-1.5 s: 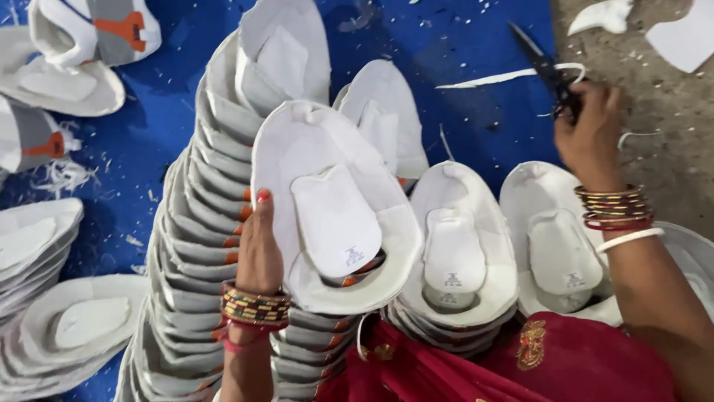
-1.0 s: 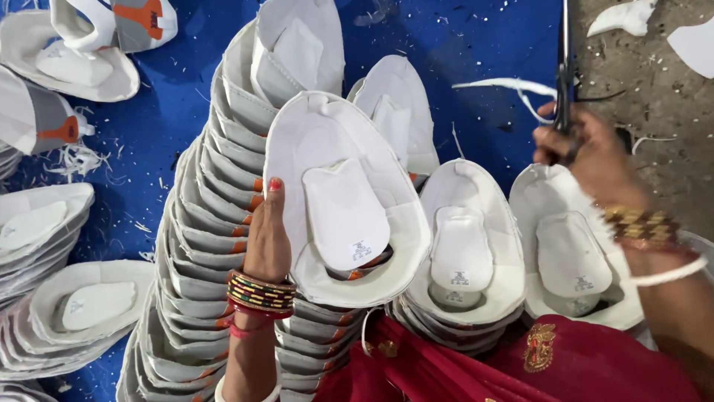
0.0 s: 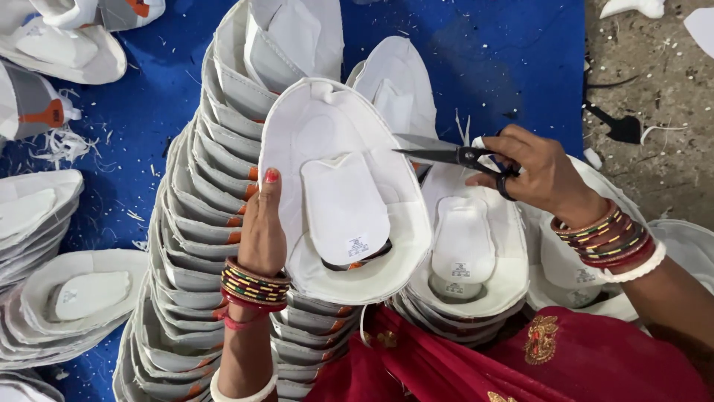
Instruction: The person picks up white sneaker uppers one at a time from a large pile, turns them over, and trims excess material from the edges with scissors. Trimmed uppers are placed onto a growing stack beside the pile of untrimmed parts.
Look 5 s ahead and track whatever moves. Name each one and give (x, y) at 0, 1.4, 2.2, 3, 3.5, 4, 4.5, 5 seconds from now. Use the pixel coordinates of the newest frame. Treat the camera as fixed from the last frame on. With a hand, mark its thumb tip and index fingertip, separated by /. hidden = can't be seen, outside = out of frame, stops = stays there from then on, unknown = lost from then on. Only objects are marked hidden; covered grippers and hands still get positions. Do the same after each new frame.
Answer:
black scissors: (463, 156) (599, 68) stops
white and grey sneaker upper: (344, 192) (341, 183) outside (298, 14) stops
white and grey sneaker upper: hidden hidden hidden outside outside (425, 128) (404, 128) (397, 136)
left hand: (270, 175)/(288, 183) (261, 176)/(281, 165) (290, 165)/(246, 129) (276, 94)/(239, 36) (288, 103)/(243, 47) (353, 200)/(343, 155) (358, 203)/(328, 140) (363, 198)/(334, 140)
right hand: (472, 188)/(484, 143) (385, 312)/(366, 267) (276, 83)/(271, 73) outside (508, 95)/(495, 52) (484, 169)/(499, 78) (452, 179)/(465, 108) (456, 171)/(463, 104)

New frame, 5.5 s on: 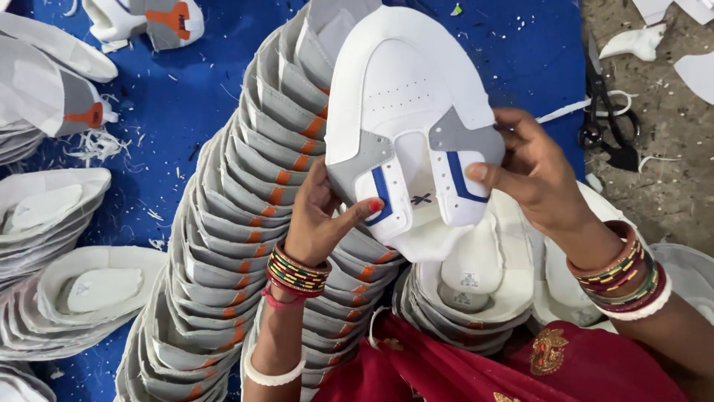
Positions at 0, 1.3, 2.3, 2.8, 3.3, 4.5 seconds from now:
white and grey sneaker upper: (413, 134) (411, 106) (467, 127) (467, 127) (467, 127) hidden
white and grey sneaker upper: hidden hidden outside outside outside (353, 157)
left hand: (378, 206)/(352, 148) (385, 180)/(373, 134) (390, 182)/(380, 136) (390, 188)/(380, 144) (432, 145)/(414, 92) (294, 165)/(313, 155)
right hand: (474, 172)/(481, 117) (396, 171)/(390, 151) outside outside outside (423, 199)/(431, 160)

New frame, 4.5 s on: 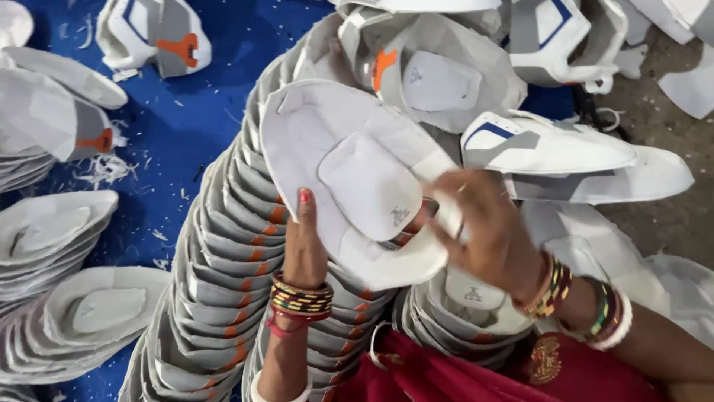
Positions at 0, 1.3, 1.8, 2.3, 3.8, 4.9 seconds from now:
black scissors: (588, 109) hidden hidden hidden hidden (495, 234)
white and grey sneaker upper: (359, 184) (321, 178) (312, 206) (471, 159) (398, 178) (392, 145)
left hand: (303, 192)/(322, 180) (290, 174)/(273, 158) (276, 194)/(268, 174) (280, 192)/(241, 170) (323, 215)/(324, 202) (328, 219)/(328, 201)

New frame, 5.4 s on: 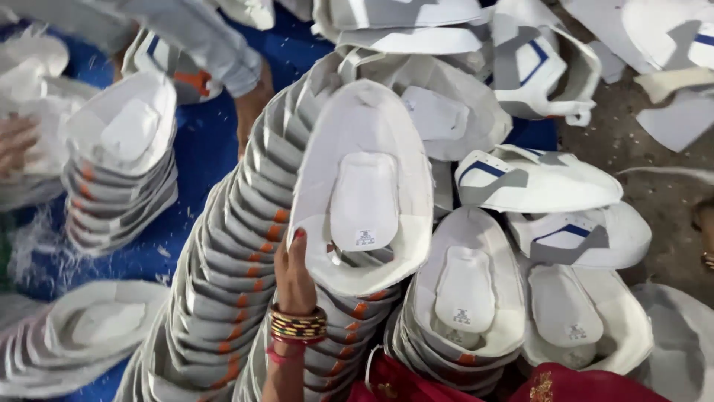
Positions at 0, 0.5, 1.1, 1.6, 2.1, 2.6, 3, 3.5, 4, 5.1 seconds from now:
black scissors: (584, 207) (669, 159) (681, 188) stops
white and grey sneaker upper: (363, 190) (337, 295) (320, 267) (226, 112) (321, 26) (346, 75) (357, 63) stops
white and grey sneaker upper: (435, 109) (435, 109) (435, 109) (435, 109) (428, 113) (482, 72) (437, 141) (419, 161) (442, 177) (456, 207)
nested white sneaker uppers: (402, 22) (402, 22) (394, 3) (508, 0) outside stops
left hand: (300, 238)/(306, 227) (281, 287)/(286, 271) (260, 289)/(267, 273) (194, 211)/(174, 194) (263, 42)/(253, 19) (296, 81)/(296, 55) (380, 126)/(387, 114) (385, 132)/(397, 145) (411, 148)/(417, 170) (423, 181)/(422, 177)

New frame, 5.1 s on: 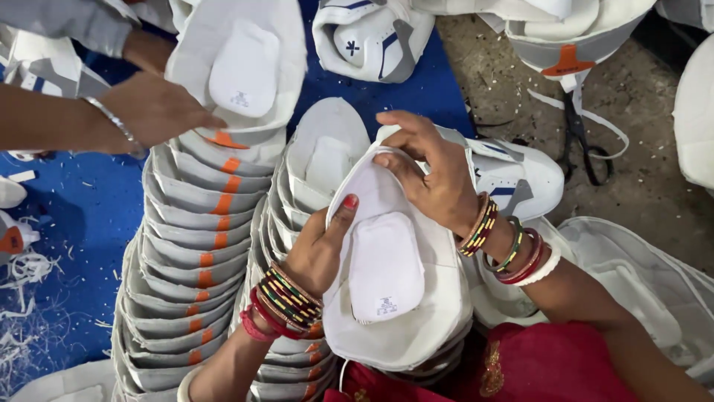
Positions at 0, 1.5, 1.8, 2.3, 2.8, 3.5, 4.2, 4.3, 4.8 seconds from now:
white and grey sneaker upper: (393, 255) outside outside outside outside outside outside outside outside
white and grey sneaker upper: (437, 181) (437, 181) (437, 181) (437, 181) (447, 139) (369, 234) (357, 247) (352, 238) (337, 220)
left hand: (352, 215)/(350, 204) (335, 223)/(327, 185) (337, 229)/(335, 197) (340, 225)/(336, 192) (347, 232)/(334, 191) (311, 218)/(314, 210) (317, 231)/(305, 193) (311, 226)/(300, 188) (312, 215)/(302, 173)
right hand: (380, 159)/(384, 129) (630, 140)/(617, 111) outside outside (470, 131)/(480, 86) (367, 170)/(360, 137) (624, 147)/(620, 113) outside outside/(705, 260)

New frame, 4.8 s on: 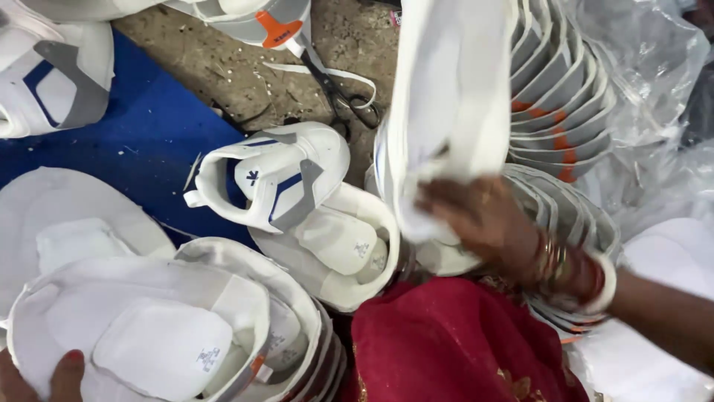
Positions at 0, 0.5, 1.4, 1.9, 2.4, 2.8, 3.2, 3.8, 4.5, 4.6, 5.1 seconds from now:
white and grey sneaker upper: (446, 123) (457, 174) (384, 256) (384, 256) hidden hidden hidden hidden hidden hidden hidden
white and grey sneaker upper: (139, 329) (140, 322) (188, 359) (197, 330) (454, 160) (445, 169) stops
white and grey sneaker upper: (273, 176) (273, 176) (273, 176) (273, 176) (273, 176) (273, 176) (217, 176) (141, 259) (168, 313) (166, 314) (134, 291)
left hand: (99, 347)/(52, 311) (97, 340)/(52, 309) (95, 379)/(85, 343) (84, 351)/(91, 328) (2, 388)/(51, 342) (92, 367)/(90, 335) (90, 366)/(90, 327) (235, 388)/(174, 324) (59, 396)/(85, 367) (45, 399)/(76, 363) (212, 397)/(199, 366)
right hand: (448, 204)/(427, 191) (490, 236)/(471, 219) (120, 327)/(93, 302) outside/(244, 394) (459, 231)/(446, 218) (320, 236)/(304, 197) (240, 256)/(232, 252) (225, 328)/(181, 272) (211, 273)/(183, 274) (205, 268)/(177, 269) (205, 239)/(158, 258)

